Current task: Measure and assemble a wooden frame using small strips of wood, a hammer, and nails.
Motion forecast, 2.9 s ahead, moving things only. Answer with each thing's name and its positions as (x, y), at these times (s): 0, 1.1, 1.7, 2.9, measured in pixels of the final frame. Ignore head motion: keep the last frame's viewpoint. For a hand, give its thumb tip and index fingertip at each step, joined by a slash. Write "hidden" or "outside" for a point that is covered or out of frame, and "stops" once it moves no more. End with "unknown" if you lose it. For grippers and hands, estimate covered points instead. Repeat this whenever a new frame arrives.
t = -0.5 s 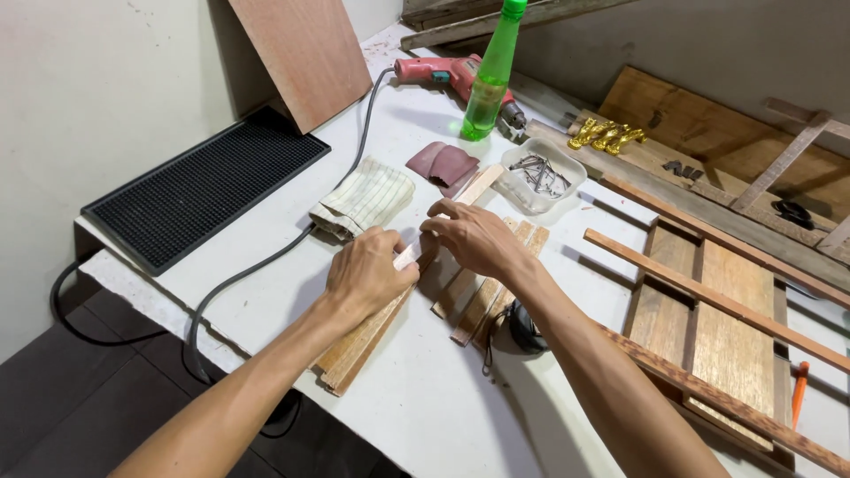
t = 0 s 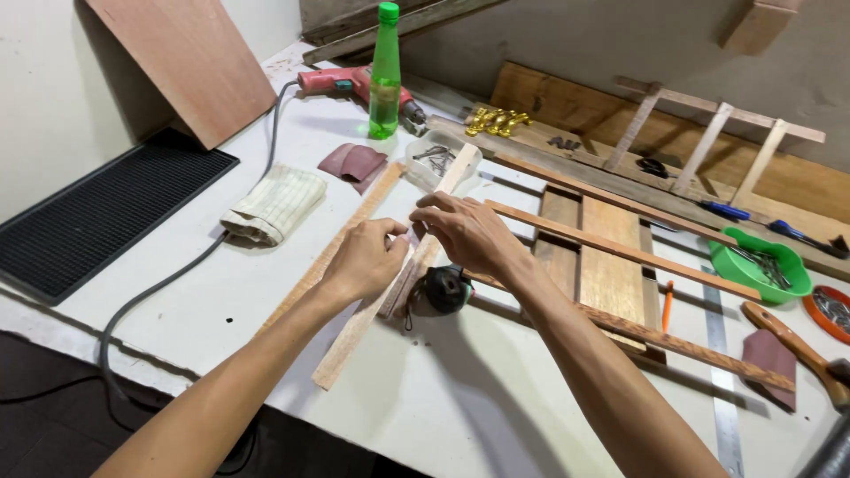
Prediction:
long pale wooden strip: (401, 260) (577, 272) (584, 270) (488, 231)
left hand: (404, 239)/(404, 232) (584, 257)/(576, 258) (590, 251)/(581, 233) (496, 232)/(490, 209)
right hand: (427, 227)/(413, 218) (593, 285)/(597, 251) (593, 283)/(599, 249) (502, 260)/(506, 215)

